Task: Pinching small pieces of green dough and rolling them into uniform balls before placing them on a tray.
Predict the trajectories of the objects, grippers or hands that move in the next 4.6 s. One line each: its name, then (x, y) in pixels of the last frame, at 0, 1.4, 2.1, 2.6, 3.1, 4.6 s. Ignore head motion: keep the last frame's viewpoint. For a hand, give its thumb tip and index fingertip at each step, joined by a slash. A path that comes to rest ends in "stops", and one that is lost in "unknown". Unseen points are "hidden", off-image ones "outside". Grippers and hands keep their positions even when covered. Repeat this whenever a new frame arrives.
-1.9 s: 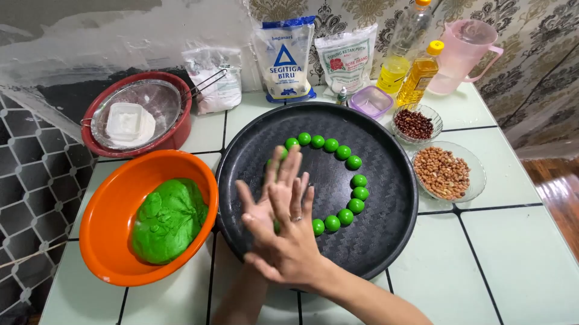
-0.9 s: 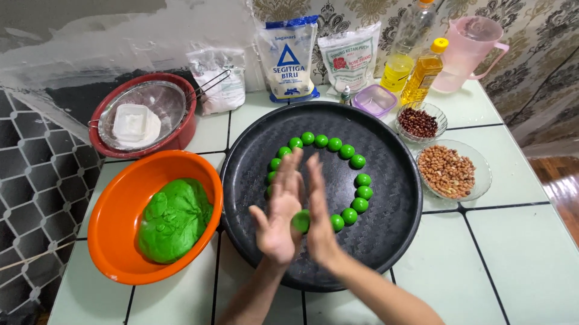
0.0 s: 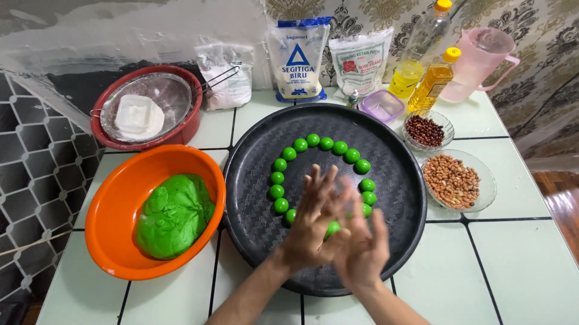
small green dough ball: (333, 229) hidden hidden hidden (322, 216) (306, 212)
left hand: (344, 243)/(353, 196) (260, 184)/(293, 153) (251, 183)/(292, 147) (250, 181)/(297, 147) (280, 189)/(331, 166) (253, 184)/(301, 152)
right hand: (374, 213)/(339, 184) (269, 229)/(290, 183) (288, 229)/(293, 197) (282, 241)/(295, 199) (303, 216)/(323, 178) (287, 221)/(294, 180)

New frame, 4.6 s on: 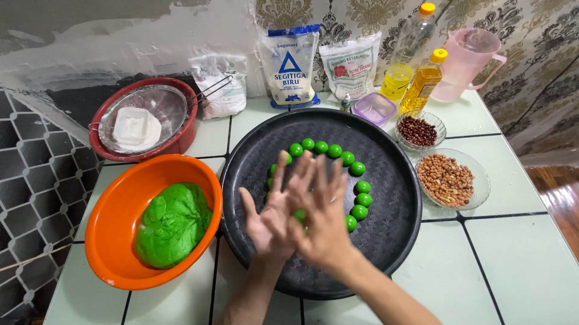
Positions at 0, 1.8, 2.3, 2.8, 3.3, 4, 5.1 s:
small green dough ball: (299, 215) (298, 216) (290, 200) (322, 196) (371, 171) (361, 175) (333, 163)
left hand: (247, 189)/(293, 156) (259, 181)/(293, 159) (252, 175)/(285, 154) (317, 168)/(327, 149) (263, 161)/(270, 146) (260, 160)/(267, 146) (248, 160)/(256, 147)
right hand: (281, 225)/(286, 184) (286, 205)/(298, 165) (324, 196)/(315, 179) (327, 206)/(322, 189) (365, 174)/(371, 159) (366, 173)/(364, 168) (327, 170)/(330, 154)

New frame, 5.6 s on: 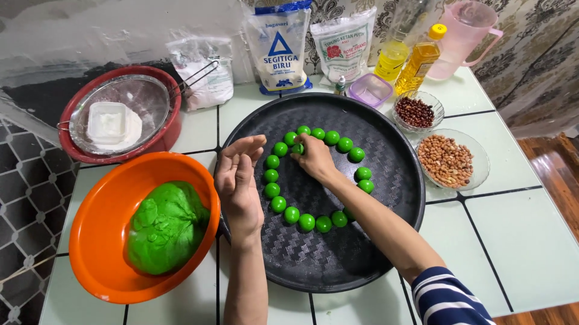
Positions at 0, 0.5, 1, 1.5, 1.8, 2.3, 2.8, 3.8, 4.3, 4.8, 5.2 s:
left hand: (243, 157)/(249, 140) (241, 160)/(246, 142) (231, 165)/(236, 146) (235, 162)/(240, 143) (248, 158)/(261, 154) (291, 197)/(290, 181) (194, 235)/(180, 200) (188, 223)/(187, 205) (165, 215)/(170, 207) (178, 207)/(173, 200) (168, 206)/(178, 197)
right hand: (293, 155)/(295, 141) (294, 159)/(299, 141) (297, 158)/(298, 141) (308, 185)/(305, 183) (320, 227)/(323, 228) (296, 272)/(281, 264) (217, 208)/(211, 205) (184, 200)/(178, 189) (192, 214)/(175, 205) (182, 214)/(176, 202) (170, 215)/(160, 198)

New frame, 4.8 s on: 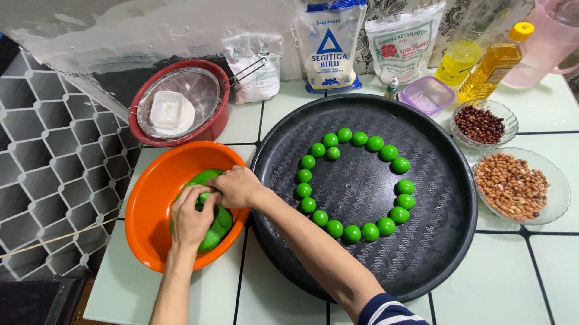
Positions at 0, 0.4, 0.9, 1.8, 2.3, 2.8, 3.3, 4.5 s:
small piece of green dough: hidden hidden (200, 192) (151, 199) (223, 189) (335, 174) (355, 170) (306, 165)
left hand: (215, 195)/(212, 188) (206, 193)/(215, 186) (188, 188)/(196, 183) (158, 190)/(142, 186) (152, 188)/(176, 211) (329, 205)/(326, 141) (355, 174)/(363, 152) (292, 156)/(321, 170)
right hand: (219, 202)/(214, 190) (207, 202)/(201, 184) (204, 198)/(211, 194) (214, 191)/(210, 184) (228, 198)/(218, 186) (326, 188)/(325, 157) (358, 173)/(348, 164) (368, 182)/(353, 170)

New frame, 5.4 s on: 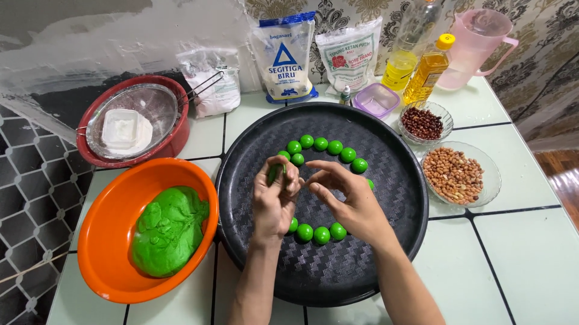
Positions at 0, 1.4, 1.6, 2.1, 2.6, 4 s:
small piece of green dough: (275, 173) (381, 156) (370, 155) (355, 166) (350, 173) (307, 182)
left hand: (274, 166)/(285, 163) (248, 165)/(262, 154) (258, 166)/(269, 157) (269, 168)/(279, 159) (275, 169)/(284, 161) (310, 179)/(302, 143)
right hand: (314, 185)/(305, 161) (385, 148)/(367, 143) (384, 150)/(358, 158) (350, 162)/(346, 150) (354, 163)/(337, 171) (314, 195)/(316, 154)

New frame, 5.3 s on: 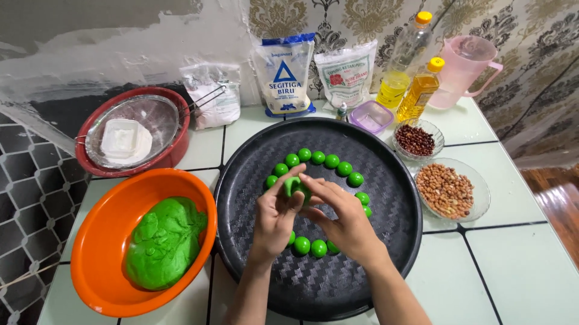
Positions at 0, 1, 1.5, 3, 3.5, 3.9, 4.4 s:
small piece of green dough: (295, 188) (295, 184) (301, 182) (305, 185) (301, 207) (298, 218) (310, 212)
left hand: (302, 196)/(305, 169) (307, 185)/(311, 167) (299, 180)/(319, 167) (314, 185)/(320, 167) (292, 205)/(315, 193) (298, 212)/(316, 214) (305, 214)/(318, 204)
right hand: (305, 208)/(300, 175) (308, 198)/(300, 173) (307, 199)/(302, 171) (312, 197)/(305, 174) (305, 216)/(300, 193) (307, 229)/(311, 196) (314, 213)/(317, 187)

